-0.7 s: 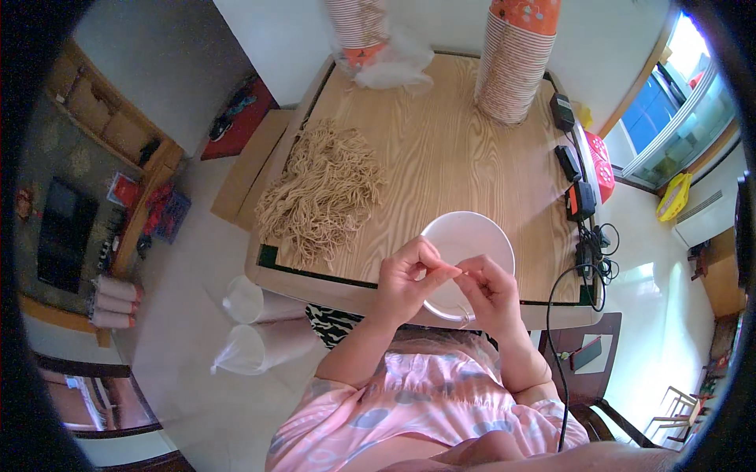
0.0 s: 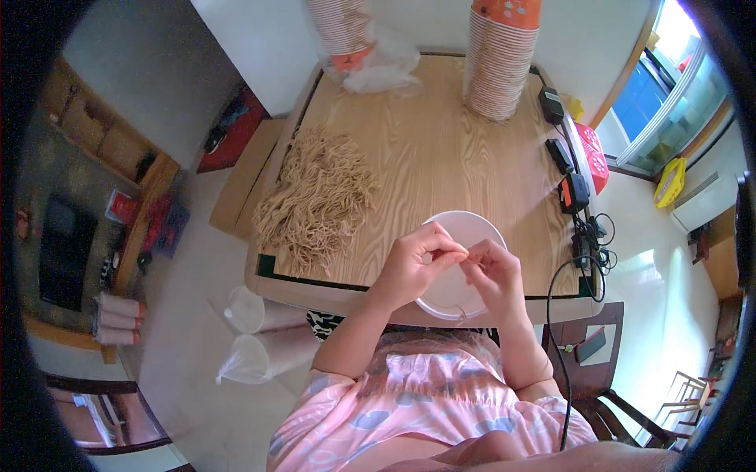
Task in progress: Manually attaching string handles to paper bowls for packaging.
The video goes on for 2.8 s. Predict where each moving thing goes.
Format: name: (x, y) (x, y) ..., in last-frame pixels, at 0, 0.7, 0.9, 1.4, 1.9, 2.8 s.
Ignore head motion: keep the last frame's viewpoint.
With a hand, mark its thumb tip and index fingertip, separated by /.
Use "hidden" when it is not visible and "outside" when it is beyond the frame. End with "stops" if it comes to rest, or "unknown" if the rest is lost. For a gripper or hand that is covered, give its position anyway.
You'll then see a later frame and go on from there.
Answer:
white paper bowl with orange outside: (461, 262) (464, 304) (467, 306) stops
tan string handle: (467, 255) (456, 275) (456, 274) (454, 273) (452, 268) (441, 256)
left hand: (458, 257)/(461, 252) (439, 265)/(447, 255) (440, 269)/(450, 257) (446, 270)/(460, 255) (444, 270)/(456, 258) (428, 247)/(427, 247)
right hand: (462, 263)/(464, 261) (458, 279)/(456, 282) (460, 275)/(457, 278) (458, 275)/(455, 278) (456, 276)/(452, 277) (450, 303)/(456, 296)

